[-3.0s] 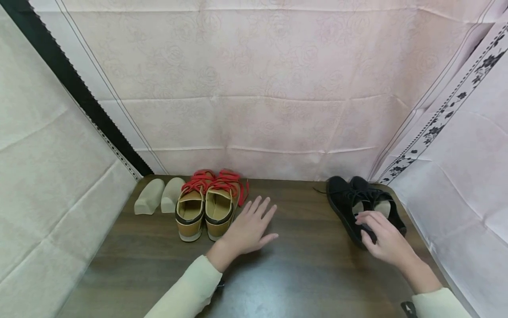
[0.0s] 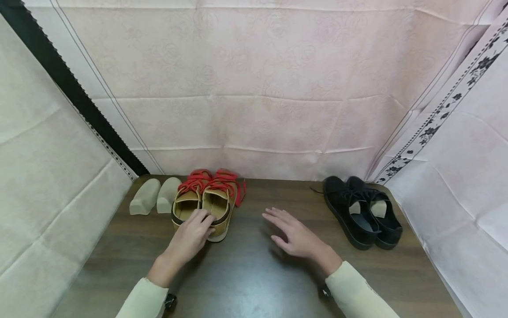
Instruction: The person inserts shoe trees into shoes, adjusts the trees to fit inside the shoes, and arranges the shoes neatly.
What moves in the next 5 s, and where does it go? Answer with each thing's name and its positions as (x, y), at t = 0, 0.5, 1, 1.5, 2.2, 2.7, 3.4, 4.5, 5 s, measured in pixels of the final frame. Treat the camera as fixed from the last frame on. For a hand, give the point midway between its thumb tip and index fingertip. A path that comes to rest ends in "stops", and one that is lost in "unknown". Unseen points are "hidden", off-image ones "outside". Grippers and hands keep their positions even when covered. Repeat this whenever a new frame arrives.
tan shoe with red laces: (219, 205) (219, 205) (224, 207) (233, 210) (246, 212) (257, 215) (266, 217) (280, 221) (283, 222)
left hand: (213, 225) (215, 224) (219, 227) (225, 230) (242, 235) (253, 237) (264, 240) (284, 246) (288, 247)
right hand: (265, 226) (262, 225) (260, 224) (268, 222) (277, 220) (285, 219) (292, 218) stops

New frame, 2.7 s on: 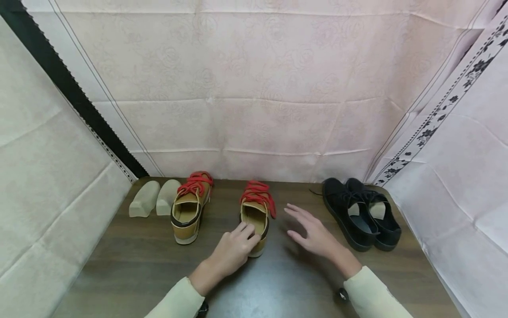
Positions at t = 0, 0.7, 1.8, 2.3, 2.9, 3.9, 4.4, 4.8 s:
tan shoe with red laces: (256, 216) (265, 219) (279, 222) (281, 224) (281, 227) (281, 229) stops
left hand: (252, 238) (263, 242) (283, 247) (287, 248) (287, 252) (286, 255) (272, 243) (257, 234)

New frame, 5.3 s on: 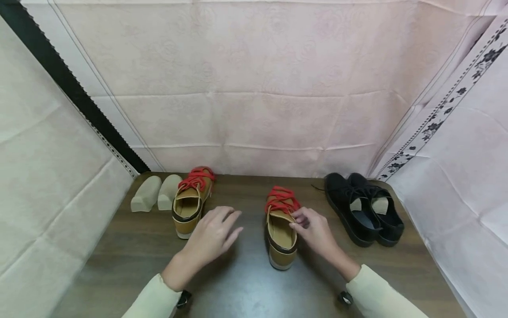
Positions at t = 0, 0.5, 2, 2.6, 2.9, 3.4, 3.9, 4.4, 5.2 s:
left hand: (240, 221) (220, 208) (164, 192) (163, 189) (164, 188) (167, 192) (167, 194) stops

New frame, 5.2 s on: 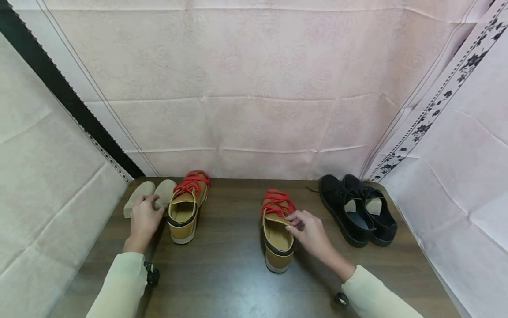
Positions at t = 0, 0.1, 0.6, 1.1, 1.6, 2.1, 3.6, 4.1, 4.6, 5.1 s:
beige shoe tree: (164, 193) (163, 193) (163, 191) (161, 187) (161, 183) (169, 182) (202, 190) (215, 196) (226, 202) (235, 212)
left hand: (160, 201) (159, 201) (158, 198) (154, 194) (151, 188) (157, 187) (193, 193) (206, 198) (215, 204) (225, 213)

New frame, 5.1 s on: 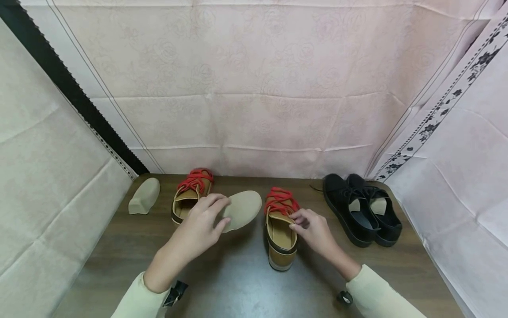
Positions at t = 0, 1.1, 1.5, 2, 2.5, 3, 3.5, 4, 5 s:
beige shoe tree: (240, 210) (255, 230) (259, 236) (267, 236) (275, 236) (280, 236) (283, 234) stops
left hand: (229, 211) (246, 226) (252, 230) (262, 230) (272, 230) (277, 228) (280, 229) (283, 228) (286, 228)

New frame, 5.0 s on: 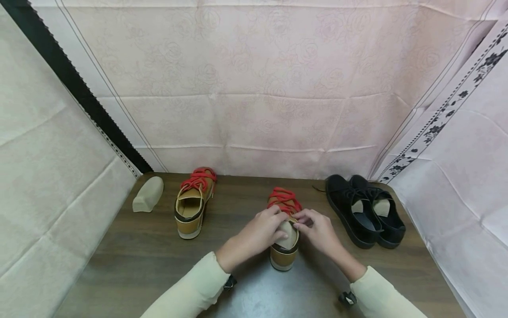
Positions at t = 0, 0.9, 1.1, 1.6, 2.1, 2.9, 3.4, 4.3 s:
left hand: (288, 228) (290, 229) (291, 230) (287, 225) (286, 223) (283, 222) (283, 216) (285, 215)

